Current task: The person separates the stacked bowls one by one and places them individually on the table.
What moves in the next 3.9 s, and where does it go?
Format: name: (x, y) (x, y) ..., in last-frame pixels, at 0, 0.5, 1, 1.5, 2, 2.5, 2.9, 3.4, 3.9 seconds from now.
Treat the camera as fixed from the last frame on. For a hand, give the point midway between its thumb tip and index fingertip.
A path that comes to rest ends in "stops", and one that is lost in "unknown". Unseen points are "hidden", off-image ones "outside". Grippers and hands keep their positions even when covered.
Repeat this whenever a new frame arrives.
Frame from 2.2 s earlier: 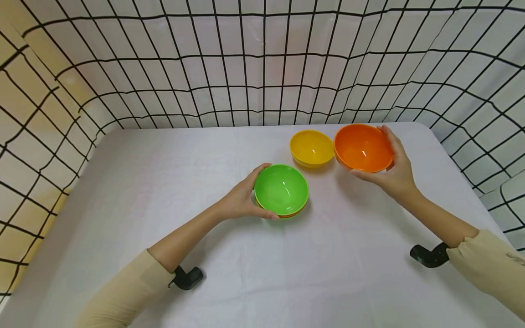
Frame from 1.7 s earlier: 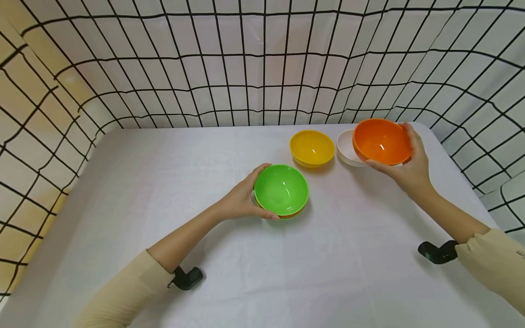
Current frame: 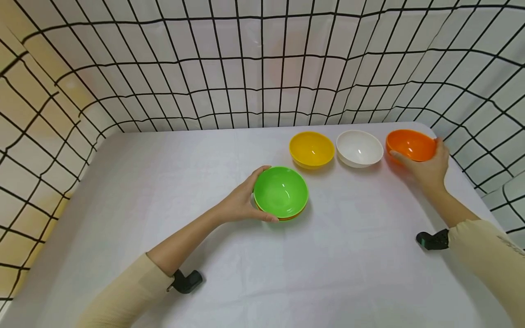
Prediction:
right hand: (420, 144) (418, 145) (417, 147) (426, 140) (419, 133) (382, 132) (344, 147) (327, 156) (304, 175)

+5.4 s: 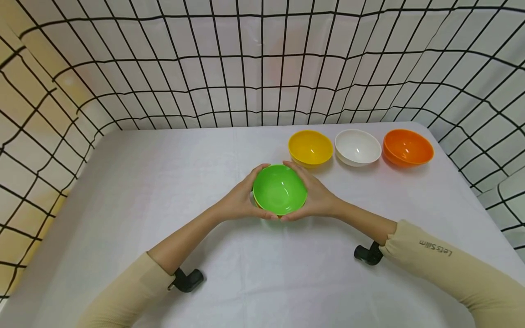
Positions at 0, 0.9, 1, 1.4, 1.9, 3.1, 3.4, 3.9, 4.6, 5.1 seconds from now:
green plastic bowl: (280, 190) (281, 189) (282, 188) (287, 178) (295, 171) (352, 172) (358, 175) (368, 183) (371, 188) (371, 190)
right hand: (286, 189) (287, 188) (289, 187) (294, 178) (302, 171) (357, 173) (363, 175) (374, 182) (378, 188) (379, 190)

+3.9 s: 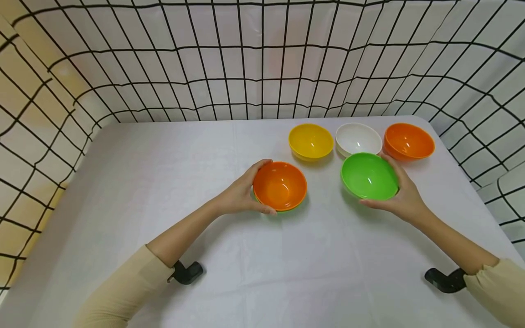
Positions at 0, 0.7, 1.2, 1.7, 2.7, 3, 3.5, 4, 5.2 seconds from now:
right hand: (375, 177) (379, 183) (379, 185) (382, 182) (396, 136) (383, 133) (341, 150) (306, 169) (283, 183)

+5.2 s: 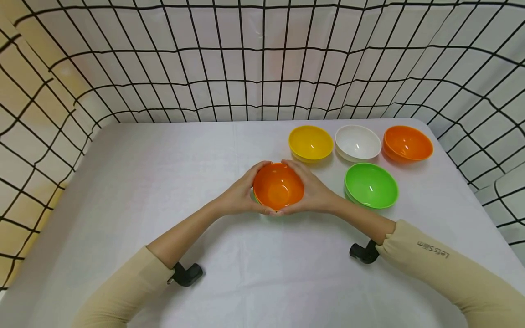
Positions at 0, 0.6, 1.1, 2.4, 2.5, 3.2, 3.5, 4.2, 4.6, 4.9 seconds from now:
orange plastic bowl: (279, 187) (279, 187) (278, 186) (279, 186) (279, 186) (279, 186) (282, 182) (292, 179) (316, 174) (343, 173)
right hand: (284, 184) (284, 187) (285, 186) (284, 186) (284, 186) (284, 185) (287, 182) (296, 179) (319, 173) (345, 173)

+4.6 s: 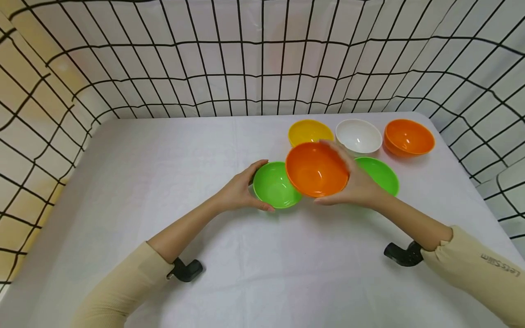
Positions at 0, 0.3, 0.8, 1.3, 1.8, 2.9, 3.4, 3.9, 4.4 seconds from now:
orange plastic bowl: (317, 169) (344, 168) (362, 171) (411, 165) (441, 171) (430, 181) stops
green plastic bowl: (276, 185) (276, 185) (276, 185) (276, 185) (276, 185) (276, 185) (276, 185) (289, 183) (317, 179)
right hand: (320, 169) (346, 168) (366, 171) (416, 163) (447, 169) (437, 178) (447, 172) stops

